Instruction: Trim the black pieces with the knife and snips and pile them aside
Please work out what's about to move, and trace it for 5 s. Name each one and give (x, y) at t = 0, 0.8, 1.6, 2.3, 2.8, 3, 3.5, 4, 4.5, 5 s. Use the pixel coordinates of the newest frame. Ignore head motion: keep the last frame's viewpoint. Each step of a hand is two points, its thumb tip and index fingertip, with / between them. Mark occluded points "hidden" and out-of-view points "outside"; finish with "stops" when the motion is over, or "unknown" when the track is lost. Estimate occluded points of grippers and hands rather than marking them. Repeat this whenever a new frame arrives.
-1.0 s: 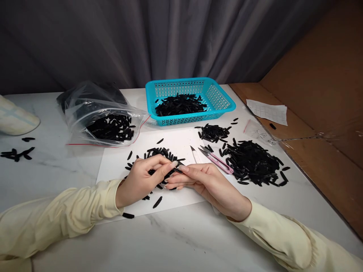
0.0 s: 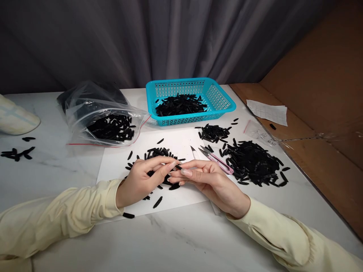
small black piece: hidden hidden (183, 169) (184, 164) (183, 165) (180, 166) (180, 164) stops
handful of black pieces: (150, 173) (151, 164) (158, 170) hidden hidden hidden hidden hidden hidden hidden
left hand: (171, 166)/(177, 166) (156, 136)/(170, 159) (170, 150)/(181, 158) (177, 163)/(181, 164) (178, 170)/(182, 167) (176, 170)/(180, 169) (176, 166)/(180, 171) (176, 159)/(166, 175) (175, 161)/(181, 166) (175, 162)/(183, 160)
right hand: (184, 169)/(179, 167) (159, 142)/(162, 147) (184, 170)/(181, 172) (194, 164)/(189, 164) (184, 167)/(191, 172) (184, 164)/(187, 171) (186, 162)/(182, 163) (186, 163)/(182, 165) (187, 164)/(181, 164) (185, 164)/(183, 158)

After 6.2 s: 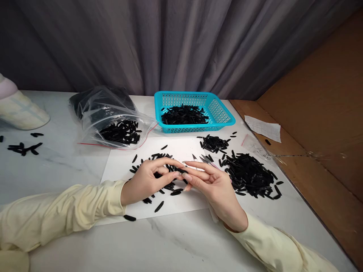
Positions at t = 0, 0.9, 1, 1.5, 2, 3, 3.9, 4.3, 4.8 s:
small black piece: hidden hidden hidden (168, 166) (175, 168) (187, 173) (186, 172) (181, 174) (179, 176)
handful of black pieces: (158, 175) (154, 168) (155, 171) (162, 173) (162, 172) (162, 171) (159, 175) stops
left hand: (177, 173)/(182, 168) (161, 143)/(166, 163) (162, 144)/(162, 166) (174, 150)/(174, 169) (179, 158)/(164, 175) (180, 173)/(184, 172) (176, 171)/(184, 173) (176, 169)/(181, 173) (176, 170)/(180, 175)
right hand: (185, 175)/(185, 162) (160, 164)/(152, 162) (155, 165)/(152, 167) (171, 163)/(175, 166) (177, 165)/(182, 170) (192, 167)/(191, 170) (191, 168)/(193, 171) (184, 174)/(186, 174) (184, 175)/(194, 174)

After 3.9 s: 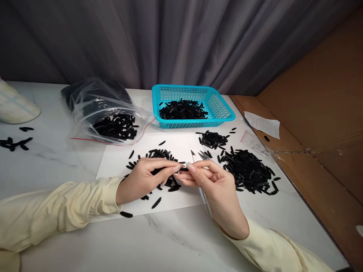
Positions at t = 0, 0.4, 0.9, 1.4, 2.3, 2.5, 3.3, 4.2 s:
small black piece: (184, 168) (178, 170) (177, 173) (177, 173) (177, 175) (176, 170) (179, 171) (184, 171)
right hand: (190, 165)/(192, 168) (182, 170)/(184, 170) (182, 171)/(193, 171) (182, 173)/(193, 173) (182, 172)/(196, 174) (180, 178)/(189, 170) (183, 172)/(174, 173) (189, 165)/(182, 178)

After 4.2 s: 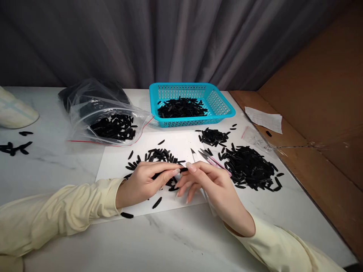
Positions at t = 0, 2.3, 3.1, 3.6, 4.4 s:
small black piece: hidden hidden hidden (173, 190) (183, 178)
left hand: (173, 170)/(181, 170) (178, 174)/(182, 152) (171, 185)/(182, 151) (174, 186)/(188, 160) (177, 178)/(181, 177)
right hand: (189, 164)/(182, 178) (241, 148)/(236, 152) (179, 179)/(160, 180) (178, 187)/(184, 185) (188, 184)/(186, 176)

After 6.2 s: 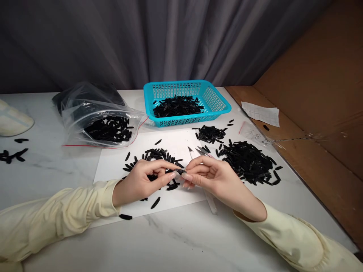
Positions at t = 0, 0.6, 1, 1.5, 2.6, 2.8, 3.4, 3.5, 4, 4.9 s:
handful of black pieces: (152, 177) (152, 176) (151, 175) (151, 177) (151, 179) (151, 180) (152, 182) (152, 182) (152, 184) (153, 188)
left hand: (172, 175)/(178, 171) (173, 173)/(177, 175) (173, 170)/(176, 176) (171, 172)/(180, 168) (171, 175)/(182, 171) (171, 176)/(182, 170) (171, 176)/(184, 169) (172, 177)/(185, 169) (171, 178)/(185, 168) (171, 182)/(190, 171)
right hand: (183, 177)/(188, 173) (184, 174)/(178, 187) (184, 172)/(178, 185) (184, 174)/(179, 181) (185, 171)/(179, 182) (186, 173)/(180, 184) (184, 176)/(174, 179) (184, 176)/(174, 179) (189, 180)/(177, 183) (184, 178)/(178, 188)

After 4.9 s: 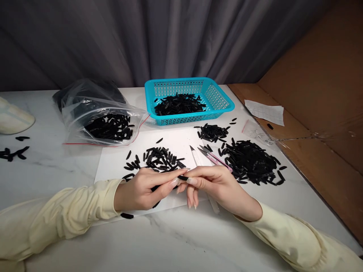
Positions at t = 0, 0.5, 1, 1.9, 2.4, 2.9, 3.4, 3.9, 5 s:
white craft knife: (197, 159) (197, 159) (197, 159) (197, 159) (197, 159) (197, 159) (216, 144) (220, 140) (230, 178)
small black piece: (183, 178) (182, 174) (181, 173) (183, 182) (180, 191) (181, 179) (176, 171) (175, 169) (170, 158)
handful of black pieces: (154, 188) (154, 184) (155, 183) (158, 187) (157, 195) (157, 184) hidden hidden hidden
left hand: (173, 182)/(192, 170) (174, 177)/(186, 170) (174, 175)/(175, 186) (175, 182)/(167, 196) (178, 199)/(170, 210) (181, 186)/(182, 199) (178, 171)/(181, 184) (178, 172)/(183, 184) (175, 164)/(166, 180)
right hand: (186, 178)/(180, 188) (188, 173)/(184, 186) (186, 174)/(186, 191) (186, 176)/(190, 197) (185, 182)/(193, 201) (201, 163)/(192, 155) (220, 139)/(220, 136) (195, 155)/(209, 174) (181, 164)/(186, 175)

